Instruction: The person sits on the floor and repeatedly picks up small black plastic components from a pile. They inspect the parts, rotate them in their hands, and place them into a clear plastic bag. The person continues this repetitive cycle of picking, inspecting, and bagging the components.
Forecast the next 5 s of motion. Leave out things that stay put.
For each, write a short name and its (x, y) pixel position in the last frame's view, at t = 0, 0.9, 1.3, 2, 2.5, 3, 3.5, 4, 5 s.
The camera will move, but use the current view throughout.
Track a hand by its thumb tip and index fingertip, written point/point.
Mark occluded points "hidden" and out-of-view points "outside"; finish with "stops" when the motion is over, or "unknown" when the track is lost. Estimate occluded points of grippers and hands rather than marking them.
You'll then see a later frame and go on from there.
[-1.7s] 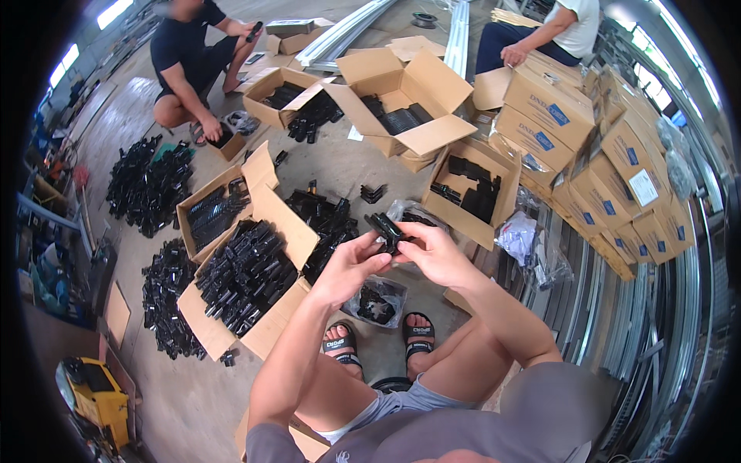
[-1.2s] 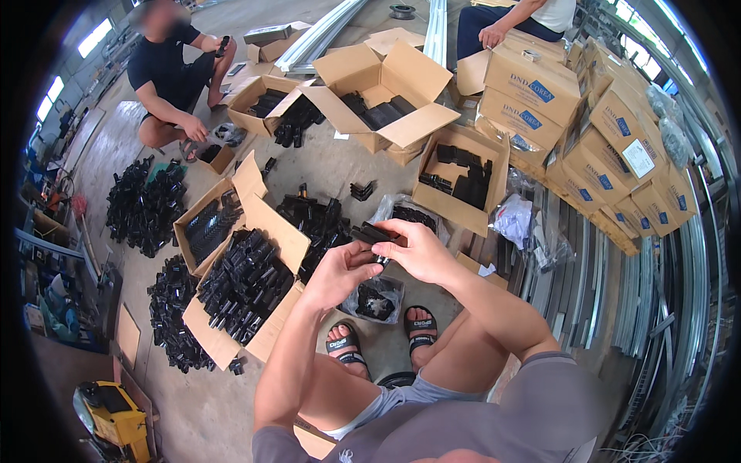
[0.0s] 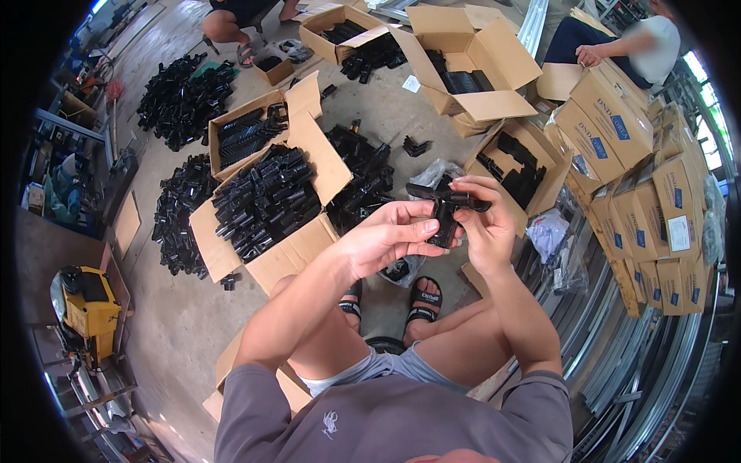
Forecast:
black metal pipe joint assembly: (445, 208) (432, 199) (423, 197) (383, 208) (382, 192) (398, 194) (409, 199) (397, 204) (402, 188)
left hand: (439, 222)/(457, 217) (430, 222)/(430, 204) (424, 221)/(421, 202) (373, 218)/(372, 201) (374, 219)/(371, 194) (385, 214)/(382, 187) (396, 218)/(390, 192) (389, 213)/(382, 188) (391, 208)/(382, 182)
right hand: (453, 210)/(461, 186) (459, 207)/(463, 193) (478, 193)/(471, 173) (462, 206)/(461, 204) (467, 202)/(467, 200) (440, 194)/(441, 184) (434, 195)/(431, 188) (406, 260)/(404, 258) (416, 194)/(419, 184)

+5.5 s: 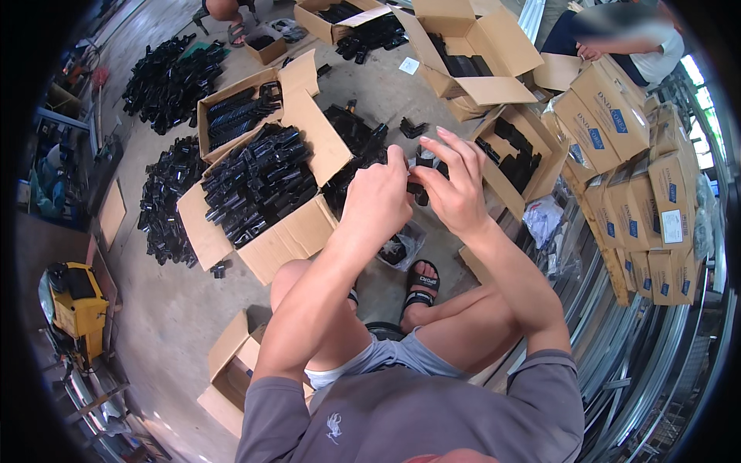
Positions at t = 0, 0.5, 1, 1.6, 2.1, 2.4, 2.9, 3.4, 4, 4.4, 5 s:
black metal pipe joint assembly: (417, 179) (410, 174) (414, 145) (436, 161) (442, 160) (442, 161) (448, 162) (446, 164) (381, 118) (400, 120) (406, 118)
left hand: (403, 194)/(398, 167) (403, 190)/(394, 160) (418, 167)/(408, 145) (435, 190)/(428, 163) (434, 183)/(426, 161) (438, 188)/(427, 163) (440, 185)/(432, 164) (435, 177)/(429, 163) (368, 134)/(375, 119) (380, 136)/(385, 125) (392, 136)/(396, 124)
right hand: (419, 175)/(422, 171) (425, 175)/(427, 163) (443, 168)/(436, 145) (452, 176)/(448, 149) (458, 171)/(460, 151) (460, 172)/(465, 150) (463, 171)/(468, 151) (478, 162)/(478, 141) (383, 238)/(384, 232) (386, 251)/(386, 250) (395, 196)/(398, 199)

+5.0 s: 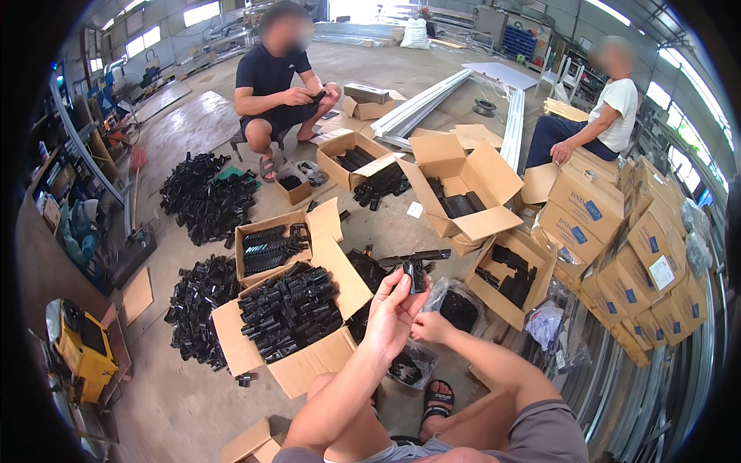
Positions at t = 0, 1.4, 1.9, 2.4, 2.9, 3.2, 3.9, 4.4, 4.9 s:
black metal pipe joint assembly: (415, 266) (437, 287) (440, 290) (439, 290) stops
left hand: (405, 280)/(408, 271) (430, 302)/(427, 290) (436, 310)/(426, 296) (434, 310)/(424, 298) stops
right hand: (409, 326)/(412, 329) (463, 296)/(462, 288) (455, 298)/(453, 290) (452, 299)/(449, 291) stops

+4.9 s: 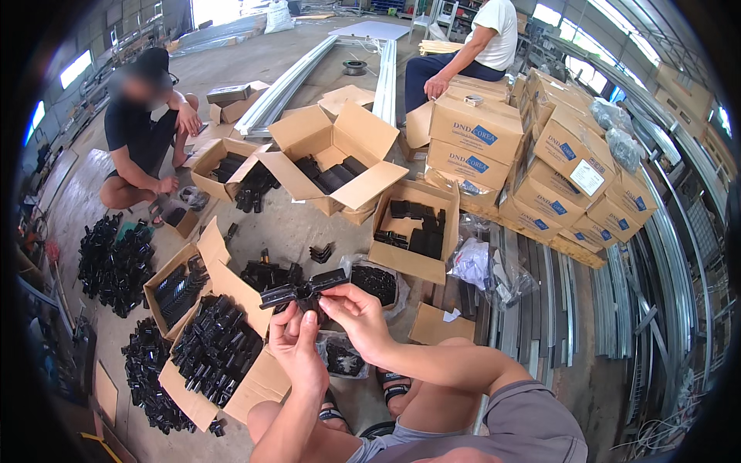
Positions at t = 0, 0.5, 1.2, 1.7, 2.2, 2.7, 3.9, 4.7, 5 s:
black metal pipe joint assembly: (304, 293) (304, 292) (307, 291) (291, 289) (321, 300) (298, 302) (260, 289) (320, 319) (315, 329)
black metal clamp half: hidden hidden hidden hidden hidden hidden (387, 244) (340, 310) (334, 312)
left hand: (311, 317)/(296, 307) (310, 318)/(295, 307) (312, 316)/(297, 305) (288, 310)/(283, 297) (306, 314)/(313, 300) (290, 316)/(294, 293) (262, 298)/(255, 278) (334, 331)/(322, 316) (329, 339)/(314, 323)
right hand: (325, 301)/(321, 292) (325, 301)/(320, 292) (326, 301)/(322, 293) (341, 284)/(341, 267) (345, 294)/(340, 276) (432, 218)/(422, 202) (396, 241)/(398, 235) (343, 310)/(336, 287) (332, 326)/(324, 306)

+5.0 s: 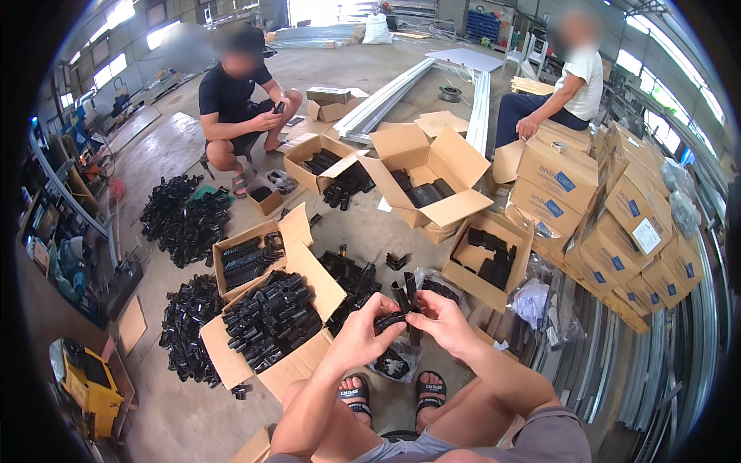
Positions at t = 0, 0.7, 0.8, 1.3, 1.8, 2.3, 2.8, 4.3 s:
black metal pipe joint assembly: (394, 313) (409, 303) (410, 303) (399, 303) (405, 308) (406, 307) (407, 307) (370, 296)
black metal clamp half: (412, 303) (433, 297) (433, 297) (426, 294) (424, 300) (425, 300) (426, 298) (382, 297)
left hand: (403, 324)/(394, 308) (409, 301)/(407, 289) (414, 302)/(412, 289) (406, 300)/(405, 290) (416, 308)/(413, 298) (418, 312)/(410, 299) (421, 316)/(411, 302) (378, 290)/(369, 283)
right hand: (408, 315)/(404, 296) (420, 299)/(414, 291) (422, 299)/(414, 291) (427, 295)/(418, 290) (425, 299)/(419, 295) (428, 299)/(424, 292) (425, 302)/(422, 295) (444, 308)/(443, 309)

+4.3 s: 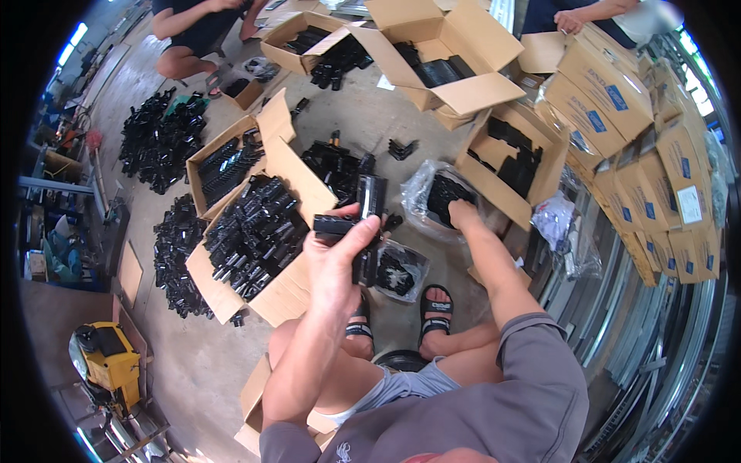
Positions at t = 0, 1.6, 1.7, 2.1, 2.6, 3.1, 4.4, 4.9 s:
black metal pipe joint assembly: (361, 227) (362, 230) (362, 229) (378, 228) (388, 225) (398, 234) (381, 223) (378, 223)
left hand: (372, 220)/(360, 206) (375, 230)/(364, 206) (378, 231)/(366, 207) (402, 246)/(384, 219) (403, 243)/(386, 218) (404, 247)/(388, 215) (360, 210)/(380, 201) (363, 208)/(379, 205)
right hand: (456, 212)/(455, 212) (397, 226)/(405, 215) (399, 226)/(406, 215) (418, 225)/(412, 212) (421, 225)/(412, 209) (420, 218)/(407, 220) (395, 267)/(399, 265) (397, 280)/(400, 275)

